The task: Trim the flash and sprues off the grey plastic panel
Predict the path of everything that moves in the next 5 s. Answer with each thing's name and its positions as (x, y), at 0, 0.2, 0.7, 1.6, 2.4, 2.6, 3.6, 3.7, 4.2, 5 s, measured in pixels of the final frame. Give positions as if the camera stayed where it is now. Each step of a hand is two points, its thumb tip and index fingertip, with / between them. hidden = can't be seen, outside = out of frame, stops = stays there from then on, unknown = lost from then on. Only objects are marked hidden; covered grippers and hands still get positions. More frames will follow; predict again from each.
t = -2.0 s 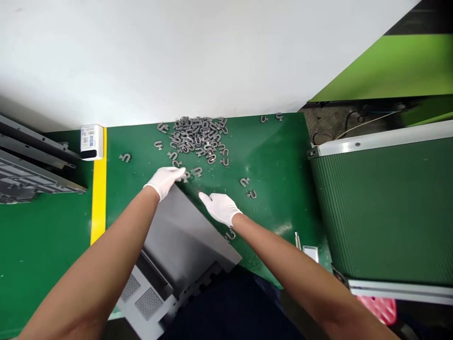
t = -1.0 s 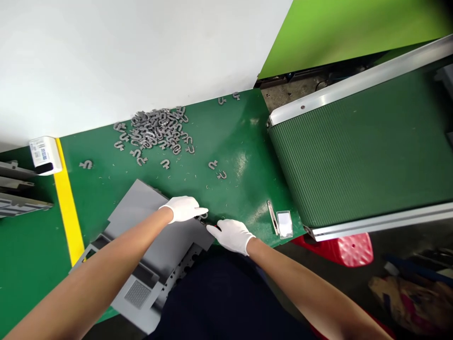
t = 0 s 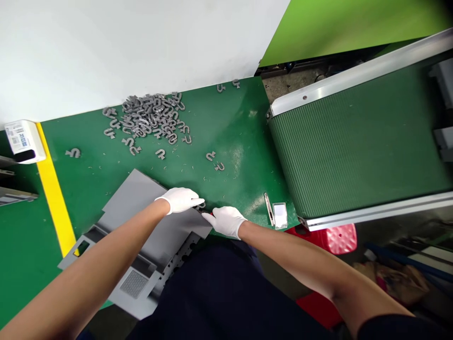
grey plastic panel: (136, 244) (136, 244) (135, 246) (143, 246) (90, 311) outside outside (147, 336) (149, 330) outside
red and black side cutters: (208, 211) (208, 211) (205, 211) (239, 195) (236, 211) stops
slim utility knife: (269, 209) (269, 209) (269, 209) (269, 209) (267, 202) (264, 205) outside (218, 313) (238, 299) outside
left hand: (204, 201)/(195, 210) (203, 202)/(201, 208) (202, 203)/(200, 209) (135, 155)/(128, 168) unknown
right hand: (204, 216)/(215, 222) (204, 216)/(215, 222) (200, 215)/(210, 221) (234, 193)/(240, 198) (269, 209)/(264, 207) (263, 209)/(258, 207) outside outside/(207, 328) outside/(215, 290) outside

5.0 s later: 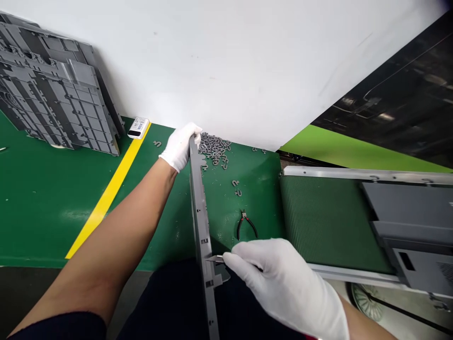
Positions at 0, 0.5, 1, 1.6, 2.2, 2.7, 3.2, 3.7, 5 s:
slim utility knife: (225, 259) (219, 261) (221, 245) (232, 251) (221, 249) (217, 252) (217, 254) (216, 257) (218, 264)
right hand: (227, 255)/(252, 281) (221, 261)/(247, 280) (231, 252)/(240, 266) (237, 260)/(240, 278) (228, 251)/(251, 268) (228, 252)/(251, 272) (229, 255)/(253, 273) (228, 258)/(250, 274) (231, 261)/(253, 279)

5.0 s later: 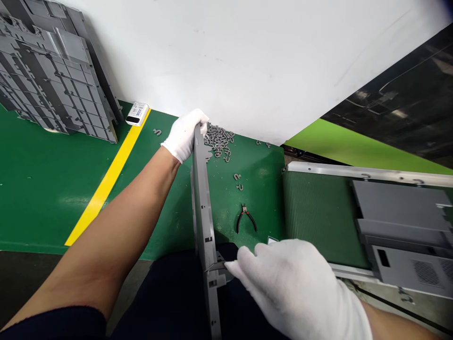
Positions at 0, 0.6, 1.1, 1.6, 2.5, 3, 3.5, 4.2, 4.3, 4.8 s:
grey plastic panel: (205, 232) (204, 231) (202, 226) (200, 220) (202, 225) (203, 227) (202, 224) (202, 218) (205, 216) (209, 209)
slim utility knife: (224, 266) (240, 249) (258, 194) (211, 143) (208, 139) (209, 143) (209, 143) (250, 160) (246, 178) (265, 229)
right hand: (236, 261)/(258, 280) (237, 257)/(261, 277) (250, 196)/(252, 216) (215, 141)/(231, 162) (206, 135)/(225, 151) (207, 139)/(226, 154) (207, 142)/(229, 155) (254, 142)/(239, 165) (251, 156)/(236, 177) (258, 212)/(251, 227)

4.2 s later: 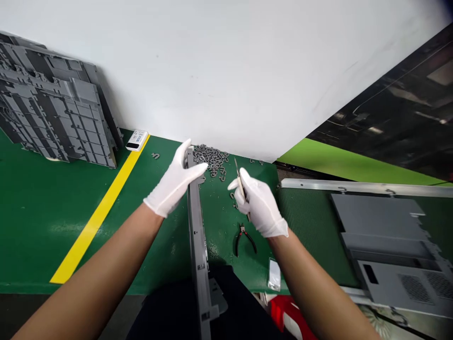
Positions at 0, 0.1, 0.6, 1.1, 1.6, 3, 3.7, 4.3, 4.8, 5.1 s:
grey plastic panel: (199, 246) (201, 244) (206, 236) (207, 206) (227, 248) (210, 221) stops
slim utility knife: (241, 187) (240, 203) (263, 254) (313, 278) (307, 225) (235, 174) (224, 166) stops
left hand: (210, 165)/(195, 141) (213, 178)/(190, 146) (223, 309)/(222, 312) unknown
right hand: (243, 171)/(232, 191) (242, 183)/(230, 201) (254, 235)/(249, 252) (305, 268)/(277, 268) (292, 211)/(288, 237) (240, 175)/(249, 195) (224, 163)/(235, 175) (226, 164)/(238, 178) stops

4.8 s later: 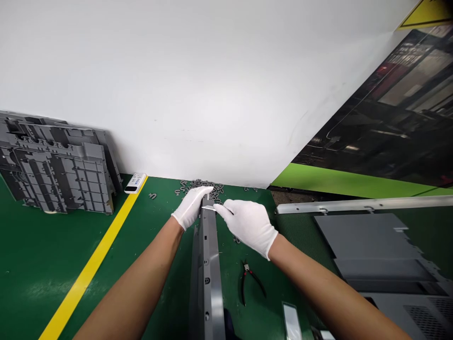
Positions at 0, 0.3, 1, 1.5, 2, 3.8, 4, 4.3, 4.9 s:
grey plastic panel: (208, 269) (208, 269) (208, 272) (210, 271) (210, 272) (214, 306) stops
slim utility knife: (216, 208) (216, 207) (214, 208) (216, 208) (215, 211) outside outside outside outside
left hand: (211, 189)/(210, 199) (211, 188)/(214, 196) (213, 188)/(208, 198) (215, 189)/(213, 198) (215, 188)/(213, 198) (222, 216)/(211, 190) stops
right hand: (217, 206)/(231, 219) (217, 205)/(231, 217) (216, 207)/(233, 218) (218, 208)/(234, 218) (216, 209)/(234, 217) outside outside outside outside

